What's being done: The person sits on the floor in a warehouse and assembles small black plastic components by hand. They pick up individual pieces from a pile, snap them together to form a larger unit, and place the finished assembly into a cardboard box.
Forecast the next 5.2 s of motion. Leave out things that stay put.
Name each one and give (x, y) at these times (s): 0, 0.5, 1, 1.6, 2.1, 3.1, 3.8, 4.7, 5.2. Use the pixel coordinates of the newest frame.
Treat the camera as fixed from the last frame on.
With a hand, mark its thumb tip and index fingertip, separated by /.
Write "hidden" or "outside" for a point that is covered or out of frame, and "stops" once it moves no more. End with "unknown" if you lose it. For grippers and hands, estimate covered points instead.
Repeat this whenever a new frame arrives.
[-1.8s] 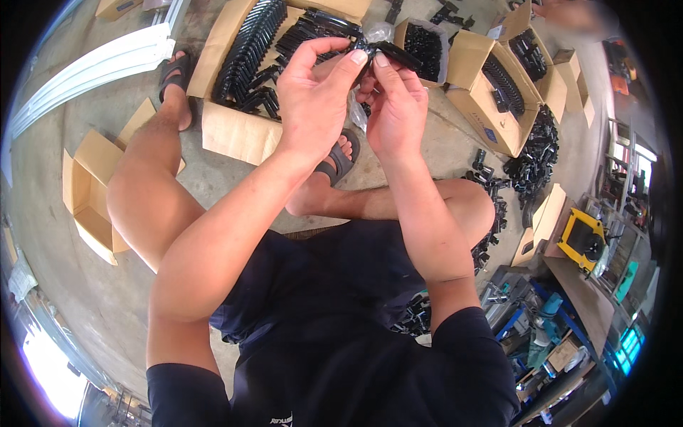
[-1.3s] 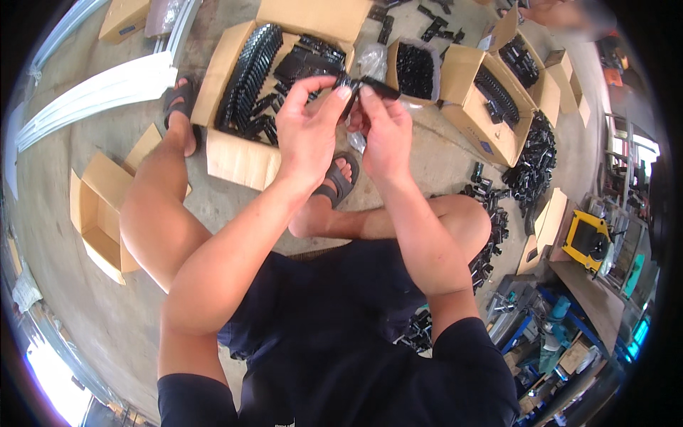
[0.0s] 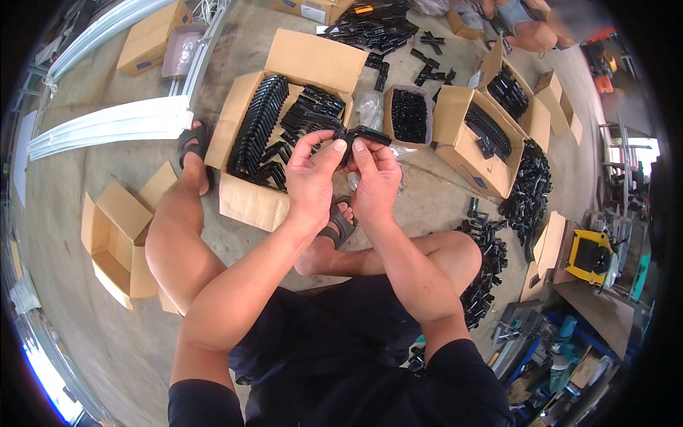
black T-shaped connector assembly: (349, 136) (318, 109) (327, 103) (247, 74) (206, 86) (307, 108) (329, 139) (371, 274) (395, 166)
black connector half piece: hidden hidden hidden (303, 147) (303, 147) (362, 112) (352, 155) (381, 276) (409, 162)
left hand: (339, 144)/(333, 135) (309, 123)/(310, 110) (304, 122)/(317, 100) (206, 86)/(239, 54) (163, 88)/(196, 65) (305, 121)/(321, 97) (333, 154)/(347, 126) (348, 285)/(390, 254) (385, 179)/(388, 142)
right hand: (361, 142)/(357, 141) (417, 120)/(399, 129) (318, 195)/(325, 193) (241, 233)/(232, 208) (269, 177)/(276, 172) (388, 135)/(370, 107) (379, 175)/(365, 154) (405, 288)/(369, 243) (411, 172)/(410, 139)

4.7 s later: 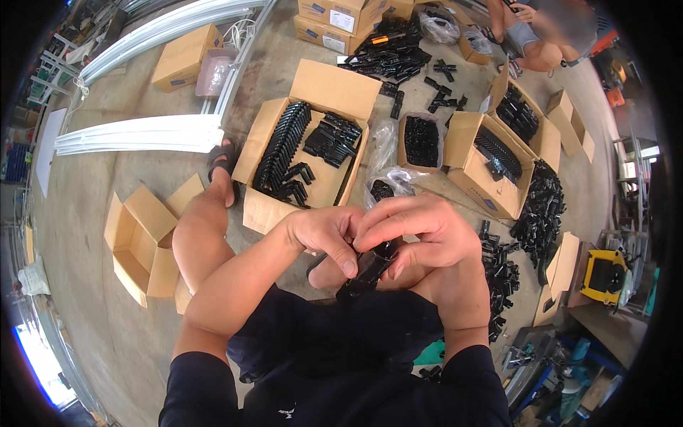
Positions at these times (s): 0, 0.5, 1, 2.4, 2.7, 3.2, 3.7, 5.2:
black T-shaped connector assembly: (368, 267) (393, 178) (388, 174) (343, 163) (312, 165) (342, 186) (340, 165) (356, 148)
black connector half piece: (374, 264) (401, 172) (393, 169) (353, 170) (320, 169) (349, 188) (348, 166) (360, 145)
left hand: (348, 277)/(389, 255) (384, 189)/(388, 159) (381, 187)/(383, 164) (337, 150)/(346, 145) (305, 152)/(315, 157) (340, 173)/(347, 180) (338, 150)/(345, 156) (353, 162)/(349, 144)
right hand: (396, 277)/(366, 237) (405, 182)/(405, 154) (390, 166)/(395, 141) (436, 125)/(436, 129) (414, 157)/(413, 155) (410, 155)/(407, 155) (420, 139)/(420, 144) (375, 151)/(375, 139)

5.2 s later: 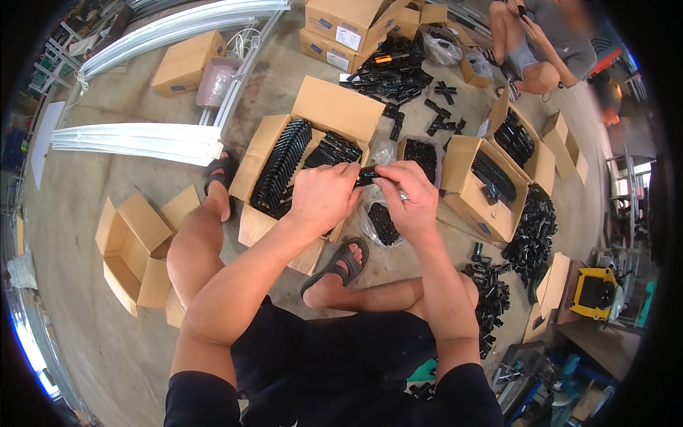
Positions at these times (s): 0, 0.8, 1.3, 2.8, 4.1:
left hand: (357, 190)/(354, 171) (351, 192)/(345, 182) (355, 191)/(348, 186) (355, 159)/(351, 149) (342, 159)/(341, 152)
right hand: (380, 181)/(381, 170) (364, 188)/(364, 176) (369, 192)/(367, 181) (388, 213)/(390, 220) (382, 168)/(378, 159)

